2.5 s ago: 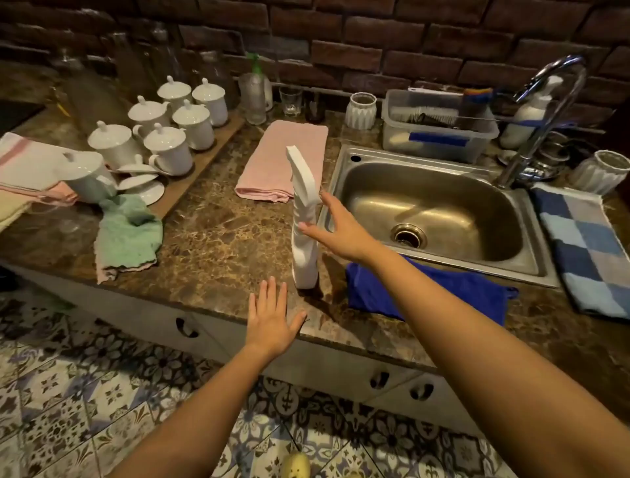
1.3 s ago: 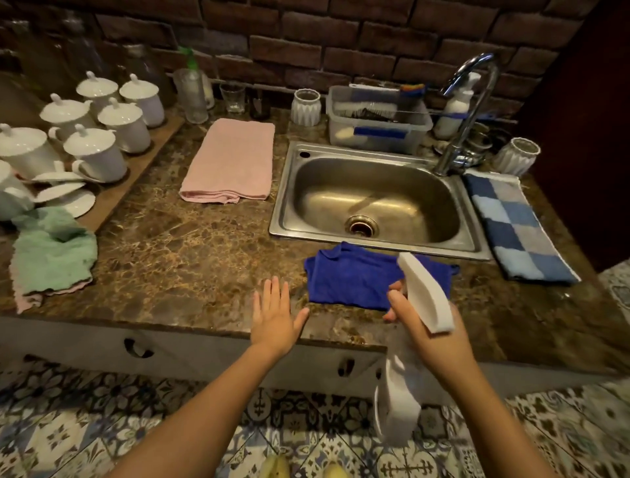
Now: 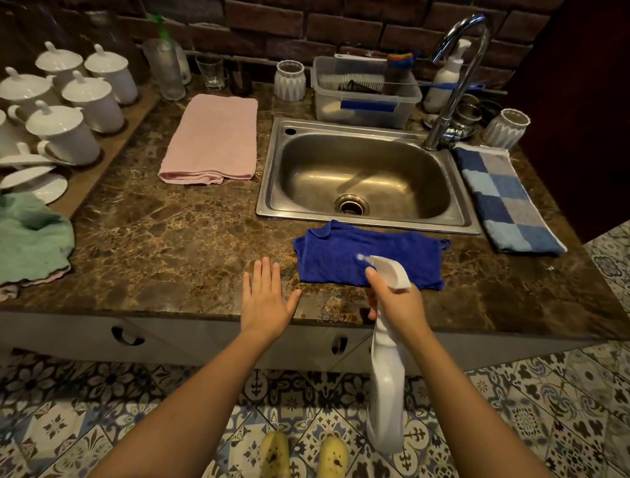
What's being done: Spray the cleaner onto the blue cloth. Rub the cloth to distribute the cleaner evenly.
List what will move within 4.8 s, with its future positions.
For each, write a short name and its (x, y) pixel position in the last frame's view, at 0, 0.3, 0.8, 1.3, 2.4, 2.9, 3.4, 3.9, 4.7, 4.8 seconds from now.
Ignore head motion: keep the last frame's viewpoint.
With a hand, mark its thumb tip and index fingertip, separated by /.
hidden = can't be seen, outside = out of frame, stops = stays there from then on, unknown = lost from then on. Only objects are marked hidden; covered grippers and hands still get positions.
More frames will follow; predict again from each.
white spray bottle: (387, 360) (391, 357) (410, 362) (422, 376) (319, 258) (266, 218) (255, 206) stops
blue cloth: (366, 254) (366, 254) (366, 254) (366, 254) (366, 254) (366, 254) (366, 254) (383, 247) (414, 223) (416, 213)
left hand: (297, 288)/(272, 260) (297, 288)/(272, 260) (297, 288)/(273, 261) (296, 289)/(272, 261) (326, 271)/(323, 236) (279, 232)/(266, 205) (276, 218)/(262, 196) (308, 245)/(306, 231) (350, 219)/(361, 221) (360, 202)/(376, 210)
right hand: (368, 269)/(367, 282) (371, 266)/(372, 273) (403, 273)/(403, 284) (414, 287)/(412, 308) (300, 176)/(298, 187) (230, 190)/(250, 165) (293, 200)/(287, 191) (422, 246)/(424, 246) (415, 218)/(409, 224) (402, 214)/(401, 221)

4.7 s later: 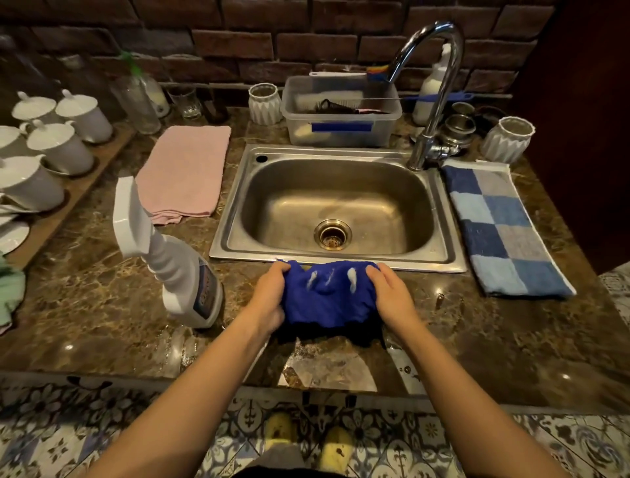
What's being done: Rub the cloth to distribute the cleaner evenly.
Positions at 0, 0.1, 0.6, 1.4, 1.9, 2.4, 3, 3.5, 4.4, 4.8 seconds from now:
blue cloth: (329, 294) (323, 287) (319, 238) (340, 252) (343, 242) (340, 212) (345, 214) (344, 222) (350, 237) (350, 246)
left hand: (294, 268)/(305, 270) (301, 250)/(320, 259) (317, 212)/(344, 226) (345, 210)/(364, 221) (346, 195)/(374, 216) (341, 176)/(359, 194) (340, 188)/(364, 204) (297, 175)/(306, 185) (354, 201)/(361, 215) (359, 207)/(372, 231)
right hand: (367, 267)/(358, 274) (347, 264)/(342, 275) (320, 238)/(334, 269) (365, 193)/(369, 221) (377, 192)/(373, 223) (372, 187)/(363, 209) (387, 174)/(373, 204) (403, 197)/(399, 210) (369, 200)/(367, 239) (373, 200)/(366, 239)

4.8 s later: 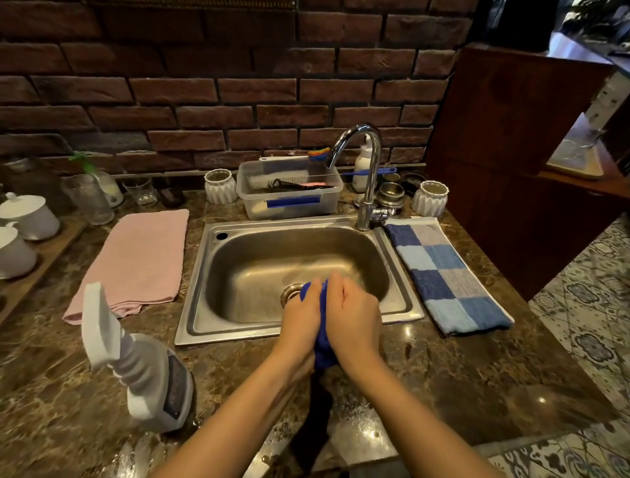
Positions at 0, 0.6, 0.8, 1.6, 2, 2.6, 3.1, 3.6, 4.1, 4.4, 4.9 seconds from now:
blue cloth: (322, 325) (307, 316) (320, 315) (300, 300) (314, 297) (311, 296) (309, 312) (304, 313) (306, 322) (314, 320) (295, 288)
left hand: (321, 278)/(337, 297) (309, 258)/(316, 281) (314, 263)/(332, 284) (307, 242)/(317, 263) (303, 241)/(323, 262) (306, 239)/(321, 266) (301, 265)/(319, 283) (298, 263)/(310, 288) (303, 274)/(316, 296) (307, 274)/(326, 284) (258, 246)/(273, 258)
right hand: (333, 272)/(333, 308) (307, 280)/(325, 302) (325, 248)/(328, 281) (306, 242)/(310, 281) (323, 231)/(320, 265) (320, 250)/(312, 282) (319, 238)/(315, 274) (319, 249)/(315, 286) (325, 254)/(321, 288) (326, 237)/(320, 273) (329, 279)/(333, 250)

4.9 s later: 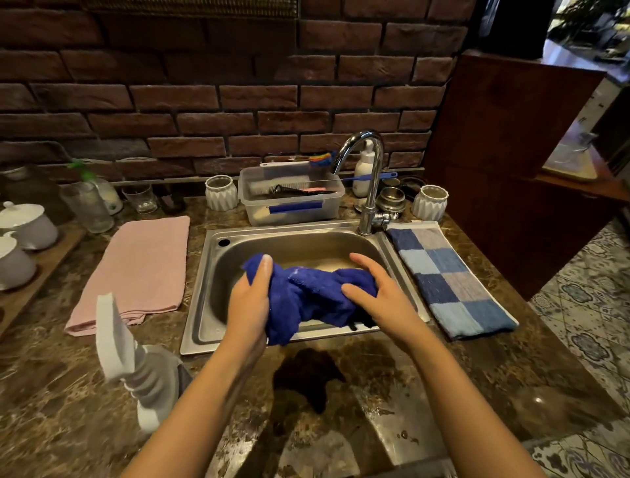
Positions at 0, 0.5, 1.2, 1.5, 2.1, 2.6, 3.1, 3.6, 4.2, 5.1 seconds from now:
blue cloth: (307, 296) (303, 296) (323, 305) (322, 311) (314, 314) (315, 320) (316, 340) (316, 346) (329, 337) (328, 298)
left hand: (270, 254)/(284, 266) (292, 258)/(295, 258) (258, 239)/(271, 238) (276, 262)/(278, 261) (311, 296)/(317, 284) (304, 268)/(316, 287) (313, 266)/(325, 287) (319, 275)/(331, 294) (321, 256)/(335, 285) (322, 283)/(317, 259)
right hand: (341, 286)/(343, 257) (338, 304)/(331, 267) (335, 281)/(324, 284) (322, 267)/(316, 275) (342, 278)/(355, 290) (323, 266)/(331, 303) (321, 259)/(320, 301) (326, 261)/(321, 303) (344, 255)/(332, 290) (344, 265)/(343, 249)

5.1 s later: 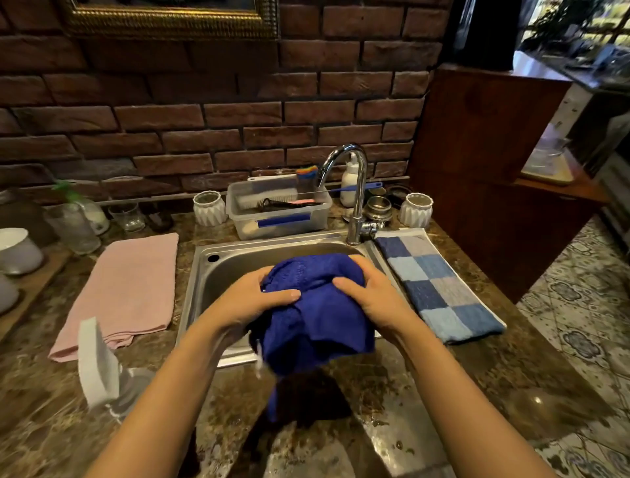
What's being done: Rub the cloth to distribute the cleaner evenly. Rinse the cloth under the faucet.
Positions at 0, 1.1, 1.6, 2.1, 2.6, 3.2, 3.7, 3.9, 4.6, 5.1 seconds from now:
blue cloth: (315, 310) (326, 294) (330, 265) (331, 264) (326, 258) (324, 257) (323, 256) (322, 257) (311, 276) (315, 281)
left hand: (308, 296)/(303, 272) (309, 250)/(327, 266) (315, 235)/(328, 243) (317, 237)/(330, 247) (305, 232)/(316, 240) (316, 241)/(315, 242) (315, 242)/(315, 241) (313, 243)/(314, 243) (297, 251)/(307, 260) (297, 257)/(309, 264)
right hand: (329, 278)/(328, 261) (321, 232)/(318, 258) (317, 216)/(319, 237) (323, 222)/(324, 238) (339, 236)/(332, 245) (379, 220)/(378, 224) (382, 222)/(378, 228) (381, 222)/(378, 230) (319, 249)/(313, 257) (305, 250)/(302, 259)

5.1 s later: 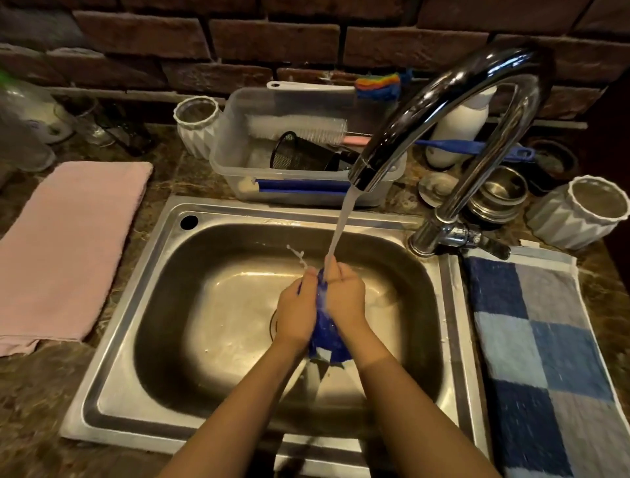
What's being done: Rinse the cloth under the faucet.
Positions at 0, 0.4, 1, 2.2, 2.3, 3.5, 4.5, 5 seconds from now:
blue cloth: (325, 320) (321, 324) (319, 325) (315, 300) (309, 304) (317, 321) (329, 309) (319, 298)
left hand: (307, 267)/(326, 283) (309, 273)/(326, 289) (312, 272)/(326, 288) (299, 261)/(313, 278) (304, 268)/(318, 284) (307, 273)/(320, 288) (324, 268)/(324, 269) (304, 236)/(311, 250)
right hand: (325, 255)/(315, 272) (330, 247)/(314, 273) (325, 251)/(310, 271) (322, 280)/(319, 272) (311, 277)/(309, 279) (330, 256)/(316, 280) (322, 316)/(321, 279) (335, 290)/(328, 275)

